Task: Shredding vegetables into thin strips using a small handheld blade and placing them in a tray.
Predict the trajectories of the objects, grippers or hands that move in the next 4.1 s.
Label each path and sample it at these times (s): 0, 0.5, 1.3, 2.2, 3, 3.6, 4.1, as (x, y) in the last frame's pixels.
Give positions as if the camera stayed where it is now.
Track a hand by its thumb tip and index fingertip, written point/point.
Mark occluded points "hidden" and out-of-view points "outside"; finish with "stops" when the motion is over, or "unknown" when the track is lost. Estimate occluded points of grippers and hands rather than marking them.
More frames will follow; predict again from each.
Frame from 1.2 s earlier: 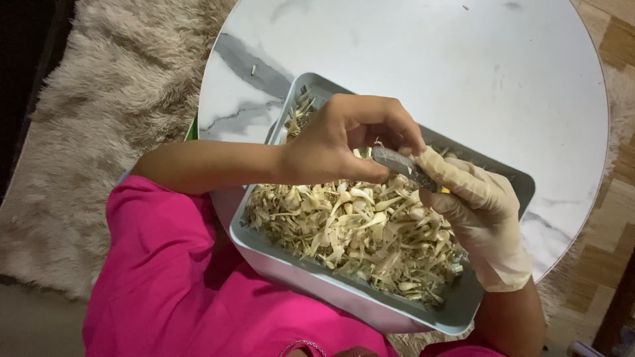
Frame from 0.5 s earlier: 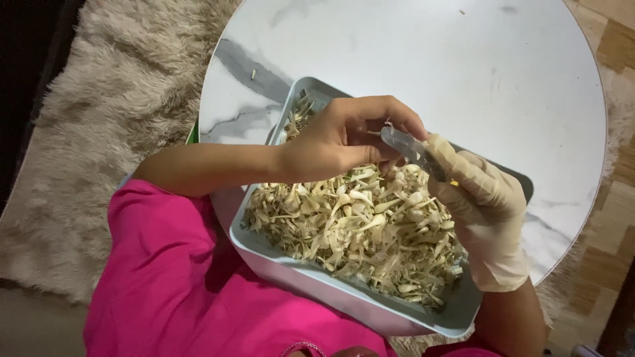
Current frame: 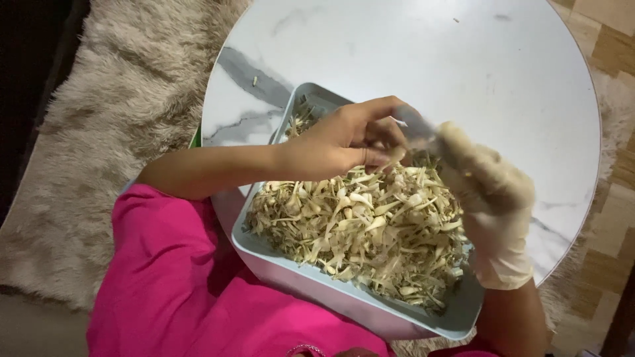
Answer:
small knife with yellow handle: (431, 139) (405, 175) (426, 153) (405, 181) (396, 179) (394, 180) (385, 189)
left hand: (386, 161)/(420, 123) (399, 169)/(415, 141) (401, 158)/(417, 129) (397, 168)/(405, 154) (401, 170)/(397, 169) (400, 171)/(401, 165) (397, 182)/(403, 173)
right hand: (448, 174)/(466, 153) (409, 203)/(413, 151) (434, 182)/(435, 146) (417, 200)/(414, 154) (413, 195)/(405, 166) (419, 192)/(407, 157) (404, 197)/(401, 180)

